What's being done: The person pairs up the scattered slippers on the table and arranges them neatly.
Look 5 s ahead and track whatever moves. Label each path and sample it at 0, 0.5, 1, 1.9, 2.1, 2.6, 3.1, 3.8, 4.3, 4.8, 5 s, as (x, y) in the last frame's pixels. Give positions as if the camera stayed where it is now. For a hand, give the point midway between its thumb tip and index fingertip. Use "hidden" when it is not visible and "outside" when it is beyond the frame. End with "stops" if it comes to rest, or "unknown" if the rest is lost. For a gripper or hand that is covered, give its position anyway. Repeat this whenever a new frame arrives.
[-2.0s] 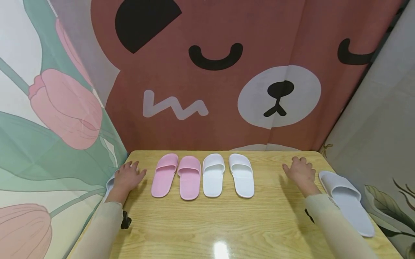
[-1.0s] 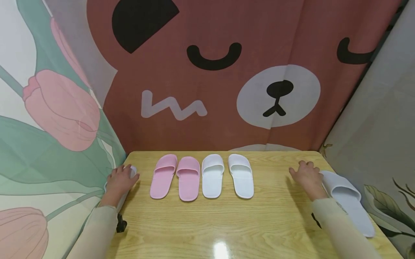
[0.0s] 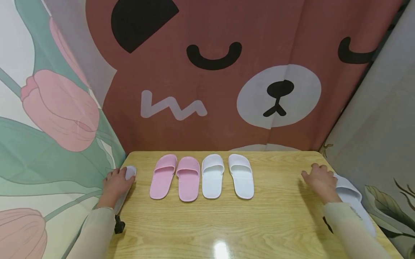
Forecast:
light gray slipper: (348, 203) (348, 203) (348, 203) (348, 203) (348, 203) (347, 201) (346, 200) (346, 200) (345, 200) (339, 197) (337, 195)
right hand: (312, 169) (319, 172) (328, 173) (336, 178) (335, 178) (332, 177) (332, 177) (331, 176) (331, 174) (328, 171) (328, 171)

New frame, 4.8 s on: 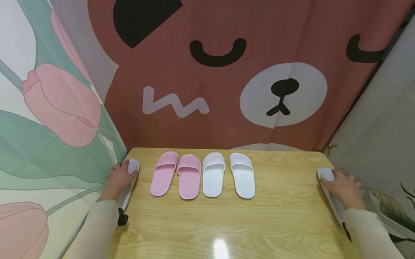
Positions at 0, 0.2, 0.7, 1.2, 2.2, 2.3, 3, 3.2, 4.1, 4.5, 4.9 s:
light gray slipper: (119, 189) (121, 188) (124, 186) (127, 185) (132, 182) (133, 182) (141, 180) (143, 179) (151, 177) (155, 176) (158, 176)
light gray slipper: (342, 199) (340, 198) (333, 195) (330, 194) (322, 192) (322, 192) (317, 190) (315, 190) (309, 187) (307, 187) (305, 187)
left hand: (132, 166) (133, 165) (135, 164) (137, 163) (143, 160) (143, 159) (150, 156) (153, 156) (161, 153) (164, 153) (166, 153)
right hand: (331, 173) (331, 173) (324, 171) (322, 170) (313, 168) (312, 167) (309, 167) (307, 167) (302, 165) (300, 164) (298, 164)

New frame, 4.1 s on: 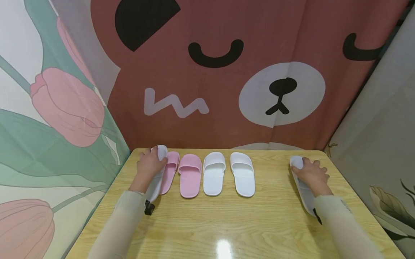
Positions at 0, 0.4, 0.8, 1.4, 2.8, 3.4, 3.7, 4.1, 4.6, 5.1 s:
light gray slipper: (152, 176) (156, 175) (159, 174) (163, 174) (179, 172) (186, 172) (189, 171) (194, 171) (201, 170) (209, 170)
light gray slipper: (308, 186) (307, 185) (304, 185) (303, 184) (298, 182) (296, 181) (295, 180) stops
left hand: (162, 153) (165, 152) (167, 152) (172, 151) (188, 150) (195, 150) (198, 149) (202, 149) (209, 148) (217, 148)
right hand: (301, 163) (299, 163) (297, 163) (296, 162) (290, 159) (290, 159) (288, 158) stops

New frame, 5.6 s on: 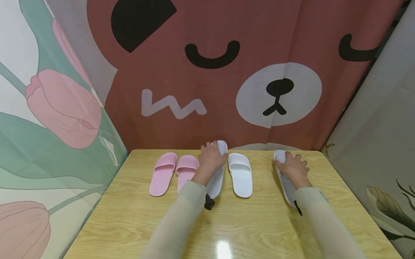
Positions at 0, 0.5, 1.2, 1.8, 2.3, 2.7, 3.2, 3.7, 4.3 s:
light gray slipper: (215, 170) (221, 171) (229, 172) (240, 172) (245, 172) (252, 173) (258, 174) (260, 176) (263, 177)
left hand: (222, 148) (229, 149) (236, 151) (248, 150) (253, 152) (261, 152) (266, 153) (268, 154) (269, 155)

